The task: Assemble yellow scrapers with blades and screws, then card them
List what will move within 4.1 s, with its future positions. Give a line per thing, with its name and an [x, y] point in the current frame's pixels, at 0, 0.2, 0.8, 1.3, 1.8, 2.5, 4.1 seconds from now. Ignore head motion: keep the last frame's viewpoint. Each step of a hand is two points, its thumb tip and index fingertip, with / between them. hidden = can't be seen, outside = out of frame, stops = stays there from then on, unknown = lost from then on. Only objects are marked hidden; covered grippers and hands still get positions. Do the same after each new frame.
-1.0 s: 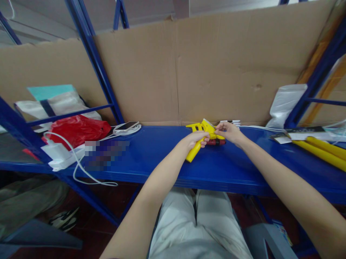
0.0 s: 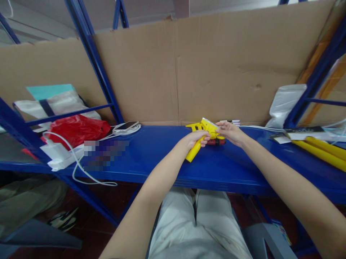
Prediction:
red and black screwdriver: [211, 142] [211, 142] [212, 138] [228, 125] [233, 120] [233, 120] [225, 117]
left hand: [211, 136]/[208, 134] [207, 135]/[206, 133] [203, 134]/[202, 132] [203, 135]/[201, 132] [203, 136]/[202, 133] [204, 136]/[203, 133] [199, 134]/[199, 132]
right hand: [213, 131]/[216, 125] [213, 137]/[215, 129] [216, 138]/[222, 139] [238, 108]/[244, 115] [247, 108]/[252, 112] [245, 108]/[250, 111] [242, 106]/[241, 109]

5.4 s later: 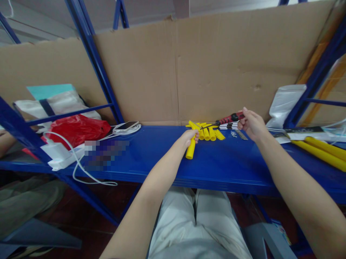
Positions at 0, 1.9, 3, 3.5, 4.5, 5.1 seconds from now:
right hand: [242, 105]/[240, 113] [240, 107]/[239, 112] [239, 107]/[242, 114] [240, 107]/[242, 114] [240, 107]/[243, 116] [235, 111]/[240, 116]

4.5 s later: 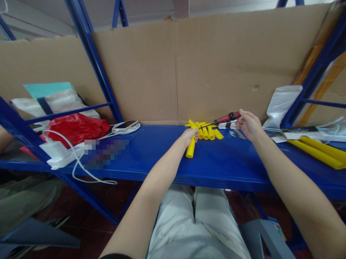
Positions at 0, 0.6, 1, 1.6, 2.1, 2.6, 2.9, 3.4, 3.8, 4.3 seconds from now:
red and black screwdriver: [224, 119] [223, 119] [225, 120] [230, 122] [214, 132] [204, 140] stops
right hand: [238, 107]/[241, 115] [234, 110]/[238, 115] [235, 108]/[243, 117] [241, 108]/[248, 116] [220, 125]/[227, 128] [211, 142]/[216, 140] [219, 136]/[222, 137] [240, 137]/[236, 135] [238, 138]/[232, 136] [236, 138]/[233, 137]

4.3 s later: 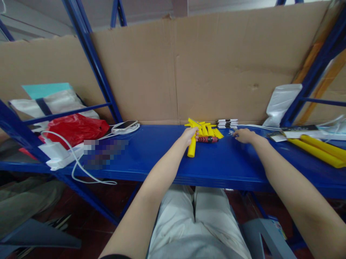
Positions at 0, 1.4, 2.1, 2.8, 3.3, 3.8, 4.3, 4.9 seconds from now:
yellow plastic scraper: [194, 138] [203, 140] [201, 139] [202, 137] [202, 137] [202, 137] [202, 137] [207, 140]
left hand: [199, 130]/[199, 129] [210, 137]/[214, 129] [207, 135]/[213, 126] [204, 139]/[211, 125] [205, 139]/[211, 124] [205, 139]/[210, 124] [206, 139]/[209, 122] [212, 141]/[214, 125]
right hand: [236, 137]/[232, 136] [216, 129]/[216, 131] [216, 128]/[216, 130] [228, 123]/[224, 125] [239, 137]/[234, 135] [237, 135]/[234, 136] [236, 134]/[233, 135] [215, 126]/[220, 125]

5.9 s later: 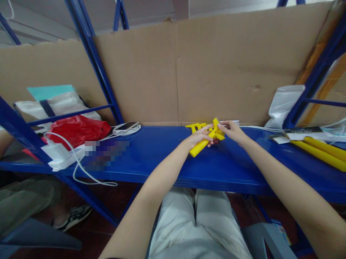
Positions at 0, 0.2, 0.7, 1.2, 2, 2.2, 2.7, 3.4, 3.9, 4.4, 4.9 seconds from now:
yellow plastic scraper: [208, 140] [208, 139] [208, 139] [205, 136] [199, 134] [199, 134] [198, 134] [200, 136] [202, 138] stops
red and black screwdriver: [216, 142] [216, 142] [216, 142] [216, 142] [206, 142] [206, 141] [220, 128] [242, 117] stops
left hand: [212, 140]/[216, 123] [213, 140]/[216, 122] [213, 139]/[216, 122] [211, 134]/[208, 119] [204, 131]/[199, 119] [204, 130]/[199, 119] [204, 131]/[200, 119] [206, 134]/[202, 123] [208, 137]/[207, 125] [209, 138]/[207, 126] [209, 139]/[210, 126]
right hand: [216, 125]/[219, 125] [216, 124]/[216, 125] [215, 123]/[215, 126] [216, 129]/[216, 126] [211, 146]/[216, 146] [212, 143]/[217, 143] [229, 114]/[235, 119] [261, 107]/[263, 110] [263, 107]/[264, 111] [260, 106]/[263, 111] [262, 108]/[263, 111]

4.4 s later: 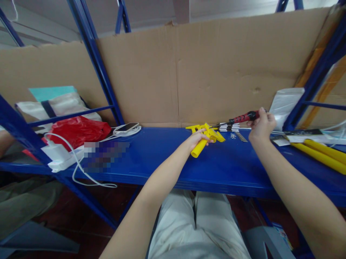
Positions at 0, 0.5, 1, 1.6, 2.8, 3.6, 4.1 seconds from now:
yellow plastic scraper: [204, 140] [204, 140] [201, 140] [198, 139] stops
red and black screwdriver: [241, 119] [242, 119] [237, 117] [227, 119] [225, 116] [226, 116] [227, 117]
left hand: [209, 139]/[207, 128] [209, 140]/[211, 128] [207, 138]/[206, 126] [203, 137]/[199, 124] [201, 136]/[196, 122] stops
right hand: [260, 108]/[263, 113] [262, 111]/[263, 113] [255, 111]/[257, 111] [243, 109]/[241, 113] [243, 107]/[240, 115] [246, 105]/[241, 114] [245, 107]/[243, 116]

